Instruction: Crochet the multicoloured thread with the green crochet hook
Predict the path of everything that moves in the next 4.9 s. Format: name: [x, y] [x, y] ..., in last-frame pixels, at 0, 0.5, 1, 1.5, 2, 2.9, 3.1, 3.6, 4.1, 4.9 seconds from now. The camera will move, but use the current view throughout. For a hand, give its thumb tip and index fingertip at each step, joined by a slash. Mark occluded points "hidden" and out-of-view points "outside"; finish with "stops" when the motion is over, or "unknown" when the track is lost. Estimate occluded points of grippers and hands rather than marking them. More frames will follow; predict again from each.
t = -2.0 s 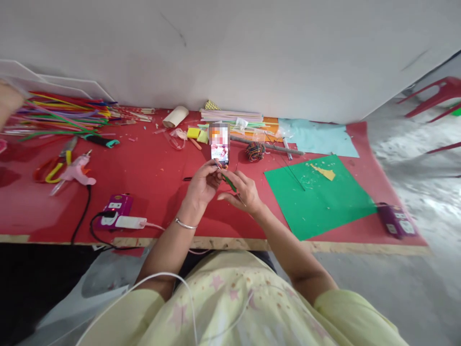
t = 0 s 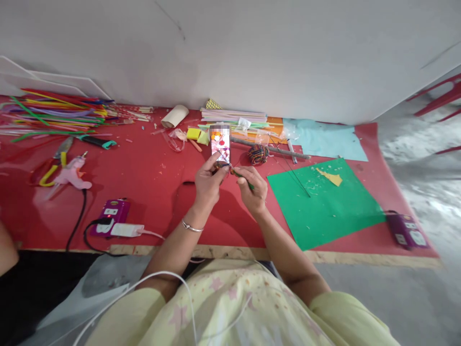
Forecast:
green crochet hook: [246, 182] [240, 189] [246, 189] [247, 191] [249, 191] [258, 201] [257, 204] [258, 203] [257, 202] [251, 200]
multicoloured thread crochet piece: [230, 168] [231, 172] [231, 175] [232, 177] [232, 179] [235, 181] [236, 178] [237, 175] stops
left hand: [230, 166]/[220, 151] [232, 165]/[221, 151] [230, 174]/[226, 156] [230, 175]/[227, 161] [229, 177]/[227, 164] [233, 180]/[234, 167] [235, 178]/[235, 166] [238, 176]/[236, 164] [237, 176]/[236, 162] [241, 173]/[235, 156]
right hand: [239, 179]/[232, 170] [232, 188]/[225, 175] [237, 196]/[234, 177] [237, 198]/[237, 183] [240, 202]/[238, 187] [241, 197]/[242, 191] [238, 195]/[238, 187] [240, 194]/[240, 185] [241, 192]/[240, 184] [238, 186]/[237, 176]

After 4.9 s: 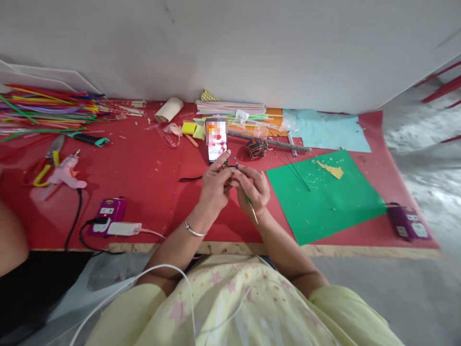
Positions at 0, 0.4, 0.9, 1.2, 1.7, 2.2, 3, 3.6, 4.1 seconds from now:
green crochet hook: [247, 197] [254, 199] [256, 201] [259, 201] [270, 189] [261, 181] [244, 176] [253, 183] [254, 182]
multicoloured thread crochet piece: [233, 168] [234, 176] [235, 178] [235, 179] [233, 178] [236, 173] [228, 167] stops
left hand: [237, 169]/[231, 151] [233, 174]/[233, 160] [232, 176]/[232, 161] [232, 176]/[232, 162] [232, 178]/[233, 165] [237, 174]/[234, 160] [227, 164]/[223, 150] [225, 170]/[224, 158] [227, 168]/[227, 157]
right hand: [234, 182]/[232, 172] [235, 191]/[236, 181] [240, 192]/[233, 188] [240, 195]/[236, 187] [251, 187]/[244, 183] [251, 174]/[244, 172] [242, 164]/[232, 161] [239, 179]/[236, 172] [241, 177]/[238, 170]

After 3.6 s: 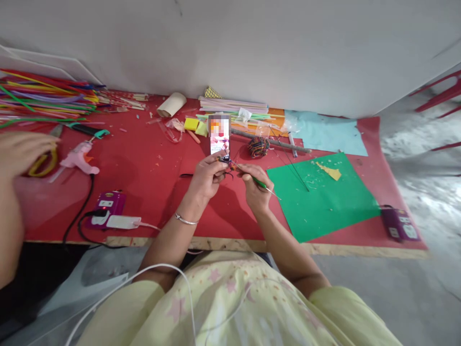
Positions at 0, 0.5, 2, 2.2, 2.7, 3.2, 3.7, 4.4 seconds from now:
green crochet hook: [256, 181] [257, 179] [259, 192] [259, 193] [284, 180] [267, 184] [265, 184] [263, 184]
right hand: [242, 176]/[239, 169] [245, 174]/[241, 167] [240, 184]/[240, 176] [239, 185]/[241, 176] [263, 176]/[260, 169] [247, 179]/[245, 172] [246, 178]/[242, 171] [244, 178]/[241, 172]

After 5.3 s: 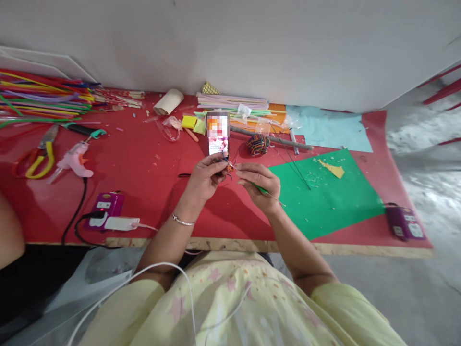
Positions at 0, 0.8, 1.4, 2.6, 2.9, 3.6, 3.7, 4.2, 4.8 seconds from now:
green crochet hook: [260, 188] [262, 185] [263, 176] [259, 176] [259, 173] [254, 186] stops
right hand: [238, 182]/[235, 174] [241, 179]/[238, 172] [247, 172]/[243, 168] [242, 171]/[240, 168] [243, 166]/[239, 165] [236, 179]/[234, 172] stops

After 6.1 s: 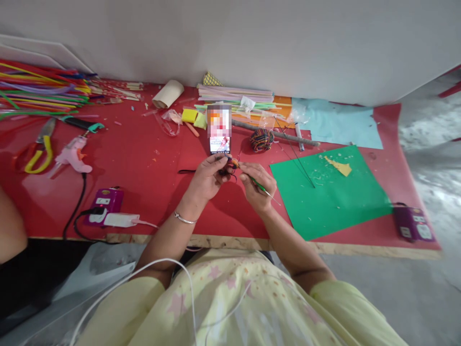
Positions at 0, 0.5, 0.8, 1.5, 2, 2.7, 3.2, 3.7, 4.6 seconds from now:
green crochet hook: [256, 184] [257, 185] [257, 184] [260, 183] [263, 179] [262, 175] [258, 171] [258, 172] [253, 170]
multicoloured thread crochet piece: [233, 163] [231, 166] [233, 166] [234, 165] [236, 166] [235, 168] [235, 173] stops
left hand: [231, 159]/[227, 158] [231, 158]/[226, 158] [232, 164]/[229, 160] [233, 162]/[228, 159] [232, 161]/[228, 161] [234, 161]/[230, 161] [233, 163]/[235, 154] [236, 169]/[234, 152] [236, 168]/[227, 142]
right hand: [240, 176]/[237, 169] [240, 177]/[237, 170] [240, 177]/[238, 170] [243, 174]/[240, 168] [250, 169]/[246, 165] [253, 165]/[245, 166] [254, 162]/[245, 167] [255, 161]/[247, 168] [251, 163]/[245, 164]

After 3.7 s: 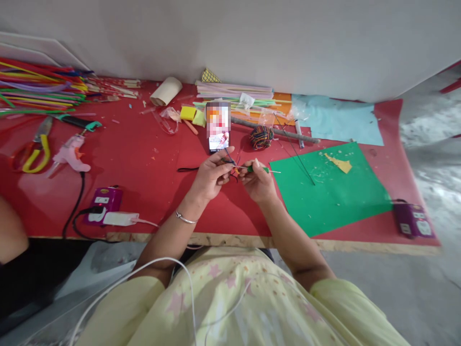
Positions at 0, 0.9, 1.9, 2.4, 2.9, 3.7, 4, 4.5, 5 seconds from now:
green crochet hook: [257, 169] [252, 168] [254, 168] [255, 170] [249, 181] [259, 170] [259, 164] [263, 166] [266, 168]
multicoloured thread crochet piece: [236, 172] [237, 169] [239, 167] [238, 167] [236, 172] [241, 165] [243, 164] [245, 169] [246, 168]
left hand: [235, 167]/[234, 150] [236, 166]/[226, 139] [239, 167]/[226, 139] [236, 164]/[215, 135] [238, 162]/[228, 139] [238, 160]/[228, 138] [236, 163]/[232, 144] [236, 164]/[232, 150] [235, 162]/[228, 146]
right hand: [254, 158]/[246, 165] [250, 160]/[244, 161] [251, 158]/[247, 159] [247, 163]/[241, 160] [239, 178]/[237, 165] [254, 164]/[247, 154] [265, 155]/[247, 158] [267, 157]/[251, 164] [261, 160]/[250, 164]

